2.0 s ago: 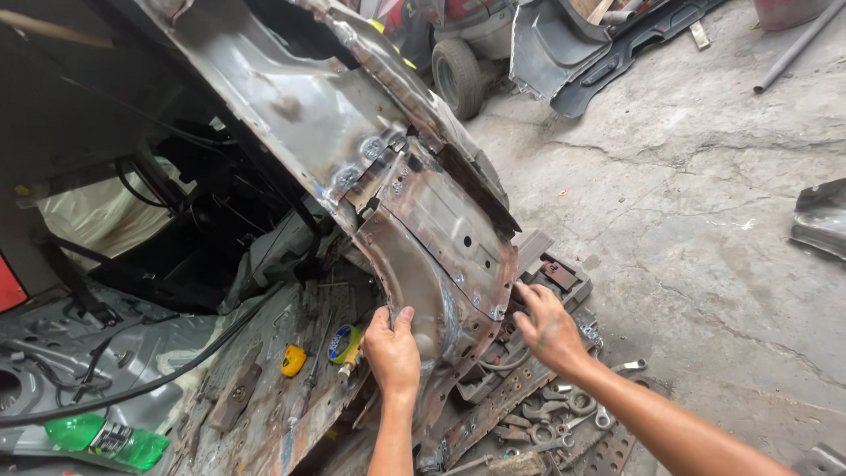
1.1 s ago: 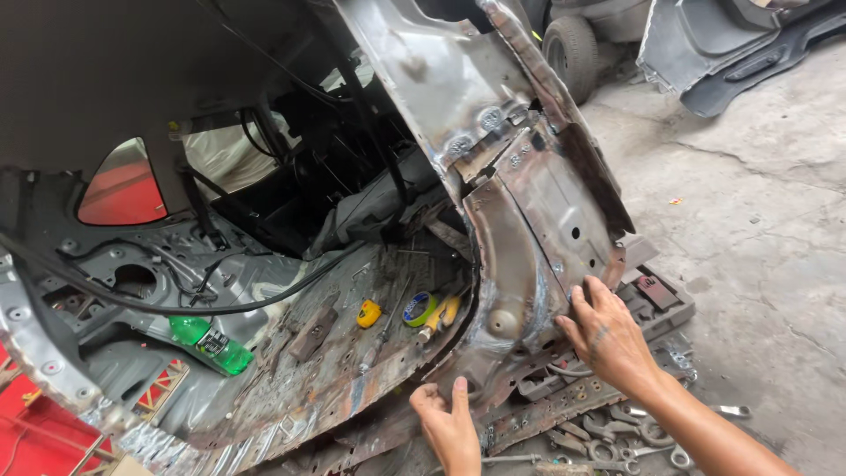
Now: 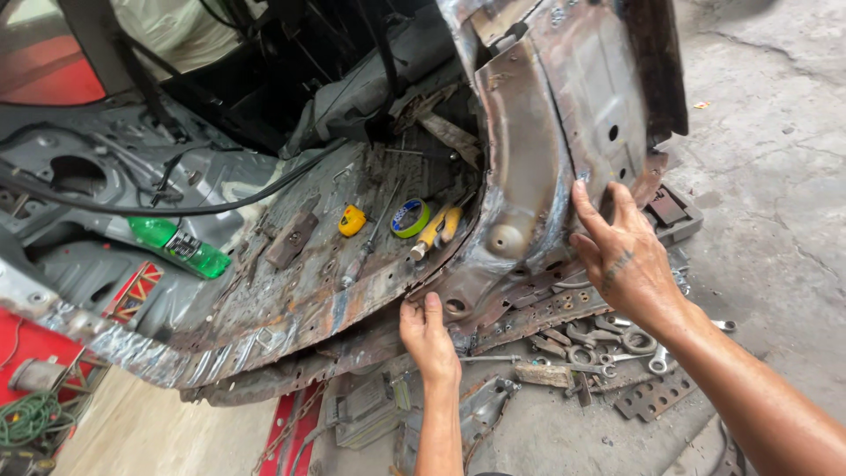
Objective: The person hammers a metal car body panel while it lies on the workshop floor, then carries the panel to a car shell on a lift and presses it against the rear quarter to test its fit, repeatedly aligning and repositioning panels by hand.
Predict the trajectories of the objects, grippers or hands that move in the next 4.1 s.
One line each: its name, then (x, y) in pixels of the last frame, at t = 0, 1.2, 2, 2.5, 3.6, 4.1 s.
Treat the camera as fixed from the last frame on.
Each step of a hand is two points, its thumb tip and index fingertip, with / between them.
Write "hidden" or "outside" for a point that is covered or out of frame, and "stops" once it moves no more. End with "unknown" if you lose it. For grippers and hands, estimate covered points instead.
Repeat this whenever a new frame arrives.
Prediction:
welded rusty metal car body panel: (555, 172) (540, 162) (541, 163) (524, 164) (551, 165) (550, 161)
left hand: (433, 294)/(429, 285) (445, 257)/(429, 236) (443, 271)/(426, 254) (444, 268)/(432, 269) (443, 287)/(443, 275) (438, 283)/(449, 286)
right hand: (574, 238)/(575, 182) (560, 233)/(573, 170) (560, 232)/(574, 167) (555, 237)/(571, 176) (575, 242)/(561, 187) (569, 240)/(560, 181)

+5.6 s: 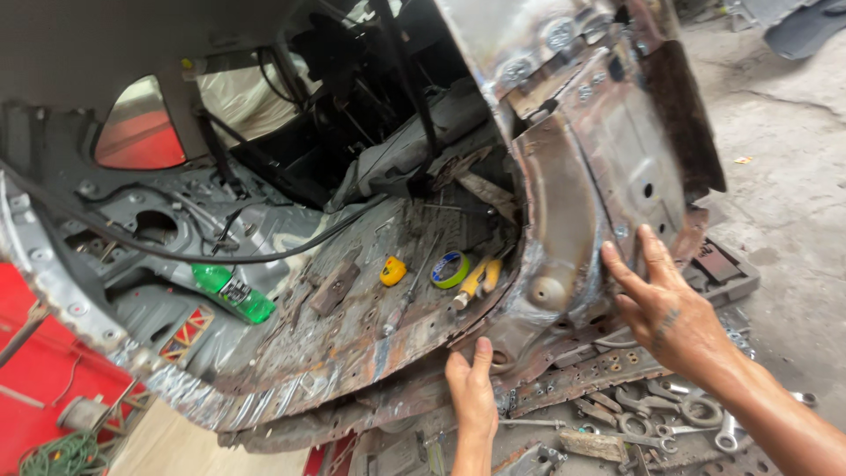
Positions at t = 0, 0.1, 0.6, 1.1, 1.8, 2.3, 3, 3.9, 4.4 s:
left hand: (483, 340)/(482, 326) (485, 338)/(482, 324) (486, 339)/(492, 346) (483, 342)/(488, 329) (486, 339)/(488, 332) (486, 340)/(492, 345) (491, 339)/(488, 329) (497, 340)/(482, 324) (497, 340)/(481, 323)

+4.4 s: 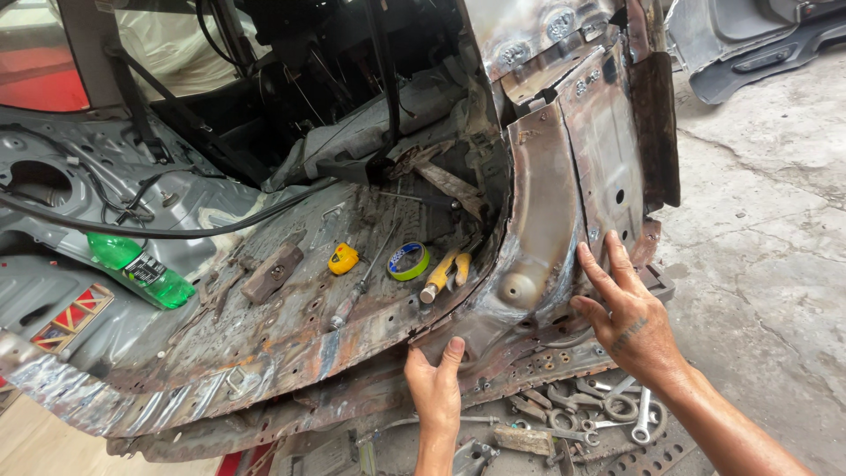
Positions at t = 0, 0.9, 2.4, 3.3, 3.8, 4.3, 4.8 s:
right hand: (575, 302)/(581, 246) (574, 300)/(581, 245) (573, 300)/(580, 245) (581, 305)/(604, 245) (597, 308)/(600, 253) (601, 305)/(595, 254) (622, 297)/(608, 254)

